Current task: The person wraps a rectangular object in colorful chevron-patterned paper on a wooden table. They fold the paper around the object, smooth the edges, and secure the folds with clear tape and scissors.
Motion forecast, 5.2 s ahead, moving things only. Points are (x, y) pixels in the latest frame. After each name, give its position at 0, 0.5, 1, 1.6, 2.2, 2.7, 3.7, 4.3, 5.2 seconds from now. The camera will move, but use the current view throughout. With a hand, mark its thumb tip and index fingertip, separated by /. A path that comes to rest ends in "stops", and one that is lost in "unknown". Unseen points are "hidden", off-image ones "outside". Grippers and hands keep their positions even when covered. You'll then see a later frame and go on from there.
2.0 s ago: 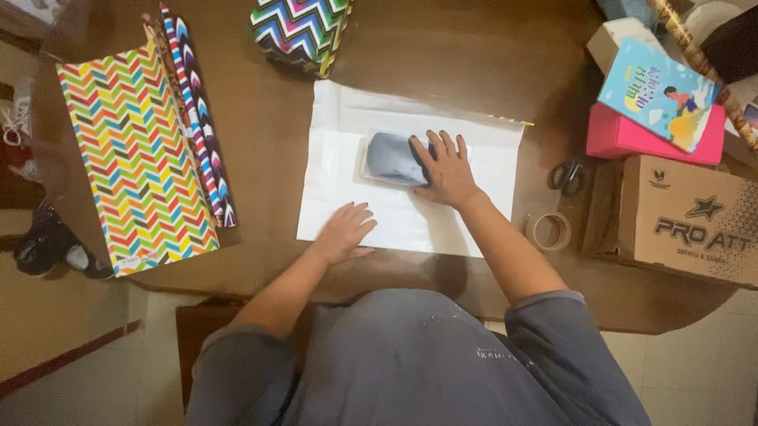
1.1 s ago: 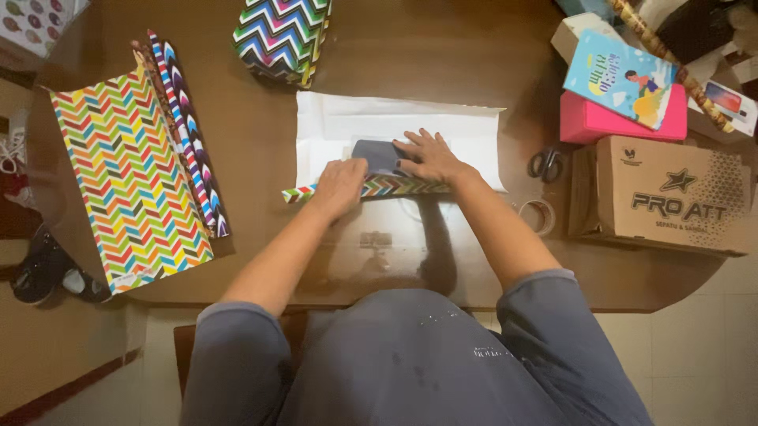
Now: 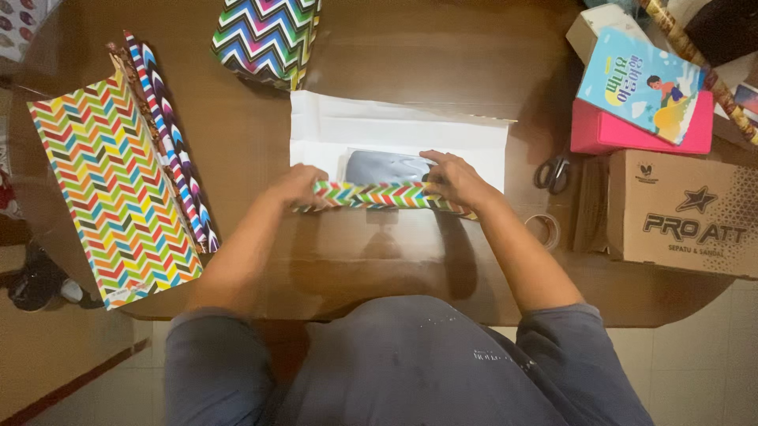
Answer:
multicolor chevron wrapping paper sheet with white back: (398, 159) (395, 158) (391, 159) (397, 170) (389, 169) (383, 172) (382, 177) (394, 191) (384, 191)
blue-gray rectangular item in clear packaging: (387, 168) (385, 168) (385, 169) (413, 174) (407, 175) (404, 178) (394, 183) hidden hidden
left hand: (324, 206)/(323, 188) (304, 205)/(303, 191) (358, 195)/(357, 147) (390, 185)/(388, 164) (391, 185)/(390, 164) (400, 193)/(388, 172) (397, 194)/(386, 170) (398, 191)/(364, 178) (285, 203)/(280, 206)
right hand: (426, 195)/(423, 175) (438, 197)/(434, 185) (436, 195)/(422, 168) (449, 184)/(445, 165) (472, 194)/(474, 192) (457, 187)/(459, 158) (404, 130)/(406, 133) (415, 193)/(407, 179) (410, 190)/(402, 180)

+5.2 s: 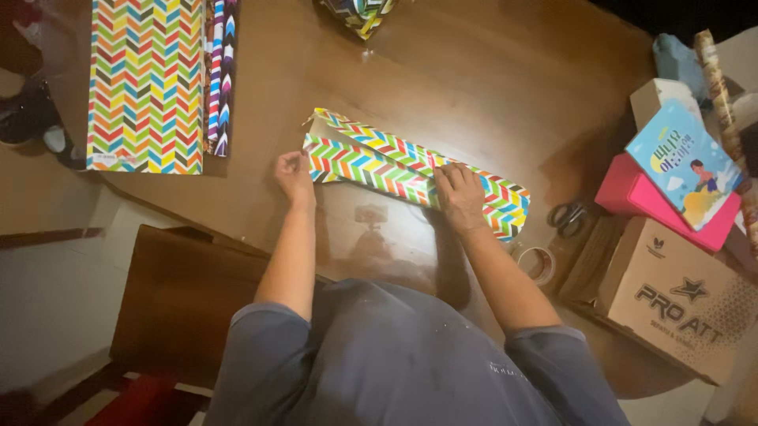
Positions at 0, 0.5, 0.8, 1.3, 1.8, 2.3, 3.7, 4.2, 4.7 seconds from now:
multicolor chevron wrapping paper sheet with white back: (415, 173) (411, 170) (409, 170) (420, 156) (420, 151) (428, 142) (448, 147) (447, 152) (443, 166)
blue-gray rectangular item in clear packaging: hidden hidden hidden (418, 153) (404, 131) (403, 121) (430, 146) (429, 152) (411, 138)
left hand: (305, 152)/(300, 153) (299, 165)/(284, 169) (403, 178)/(368, 168) (397, 165)/(359, 148) (406, 171)/(364, 153) (421, 170)/(363, 146) (411, 159)/(418, 122) (408, 154)/(412, 125) (407, 156)/(400, 118)
right hand: (439, 181)/(437, 168) (441, 182)/(435, 167) (440, 180)/(439, 174) (466, 178)/(456, 163) (430, 161)/(430, 147) (409, 139)/(421, 111) (415, 160)/(427, 132) (454, 103)/(450, 107) (432, 151)/(431, 142)

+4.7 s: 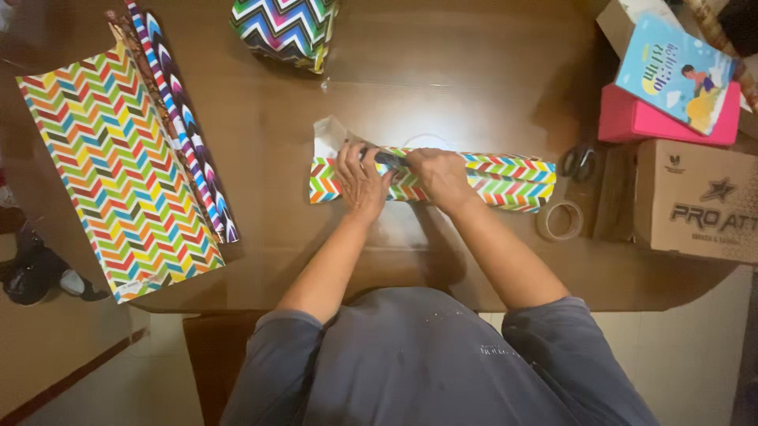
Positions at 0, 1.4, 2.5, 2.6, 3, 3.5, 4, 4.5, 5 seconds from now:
multicolor chevron wrapping paper sheet with white back: (431, 176) (432, 179) (417, 173) (419, 173) (416, 174) (412, 179) (403, 188) (379, 185) (366, 193)
left hand: (392, 174)/(373, 145) (350, 139)/(351, 139) (276, 131)/(281, 127) (276, 140)/(280, 134) (386, 220)/(380, 189) (382, 198)/(378, 180) (385, 160)/(366, 138) (387, 142)/(388, 105) (392, 170)/(405, 132)
right hand: (416, 168)/(412, 160) (406, 195)/(401, 166) (403, 184)/(398, 164) (406, 184)/(399, 165) (408, 184)/(401, 171) (403, 190)/(398, 177) (397, 194)/(396, 185) (387, 193)/(402, 160) (455, 104)/(455, 90)

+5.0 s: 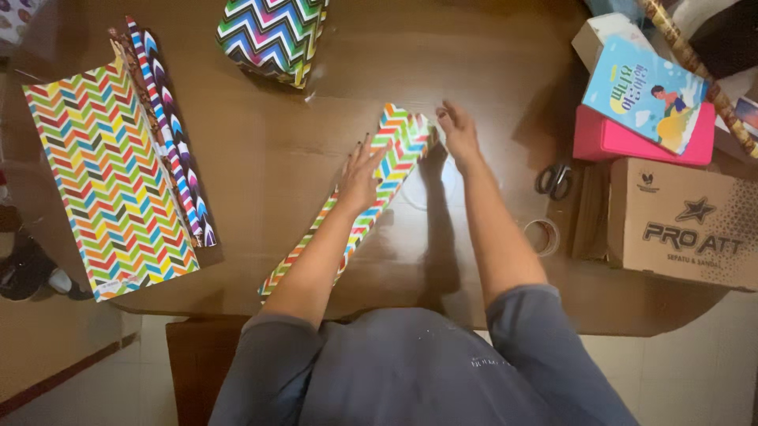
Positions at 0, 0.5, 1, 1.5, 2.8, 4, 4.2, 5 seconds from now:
multicolor chevron wrapping paper sheet with white back: (352, 204) (352, 206) (352, 204) (362, 210) (365, 219) stops
left hand: (378, 181)/(389, 144) (380, 186)/(396, 153) (384, 178)/(401, 153) (393, 184)/(407, 160) (397, 197)/(410, 156) (391, 192)/(418, 178) stops
right hand: (441, 118)/(442, 104) (421, 136)/(421, 132) (418, 132)/(421, 131) (418, 131)/(422, 133) (414, 188)/(419, 164) (442, 181)/(434, 168) (431, 171)/(429, 168) (429, 174)/(430, 158)

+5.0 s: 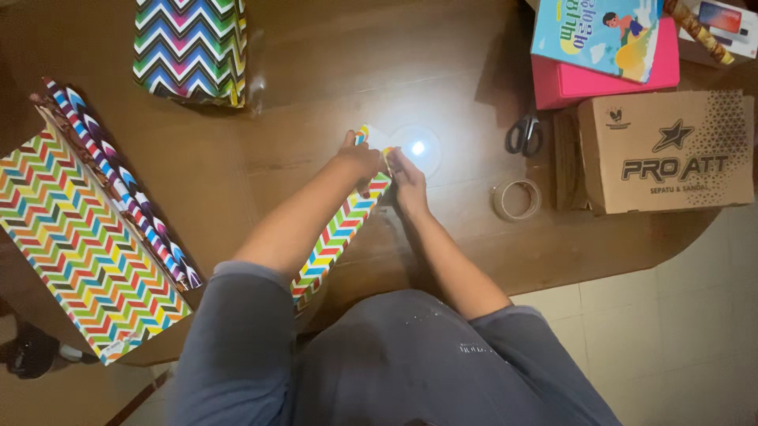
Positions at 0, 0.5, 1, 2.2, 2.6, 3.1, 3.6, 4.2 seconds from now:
multicolor chevron wrapping paper sheet with white back: (341, 225) (343, 224) (337, 236) (346, 246) (350, 249) (350, 249) (350, 253) (352, 262)
left hand: (362, 200)/(387, 178) (362, 199)/(389, 177) (369, 199)/(376, 158) (373, 199)/(376, 167) (374, 215)/(370, 178) (374, 214)/(371, 177) (374, 217)/(371, 178) (381, 234)/(380, 198)
right hand: (397, 167)/(395, 150) (385, 186)/(389, 162) (379, 184)/(385, 157) (383, 195)/(373, 170) (389, 177)/(382, 175) (382, 165)/(371, 134) (373, 176)/(363, 162) (375, 166)/(371, 162)

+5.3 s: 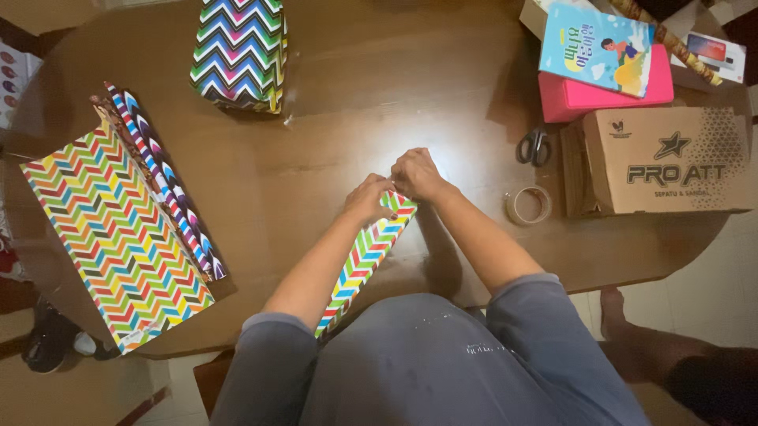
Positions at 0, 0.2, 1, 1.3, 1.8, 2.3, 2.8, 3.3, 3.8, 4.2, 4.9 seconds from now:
multicolor chevron wrapping paper sheet with white back: (365, 254) (364, 252) (377, 223) (390, 220) (384, 223) (385, 224) (384, 226) (382, 232) (381, 232) (383, 228) (388, 226)
left hand: (393, 219)/(394, 191) (392, 216)/(392, 188) (398, 164)/(370, 122) (390, 153)/(373, 128) (383, 159)/(380, 137) (396, 155)/(385, 140) (393, 149)/(386, 144) (391, 148)/(385, 148) (386, 148)/(385, 142) (382, 143)/(383, 143) (367, 146)/(372, 141)
right hand: (395, 183)/(397, 181) (396, 183)/(396, 180) (401, 154)/(400, 129) (404, 143)/(402, 130) (401, 149)/(392, 145) (399, 154)/(396, 142) (413, 129)/(408, 125) (387, 124)/(390, 132) (386, 133)/(386, 138) (392, 124)/(388, 117) (386, 151)/(385, 148)

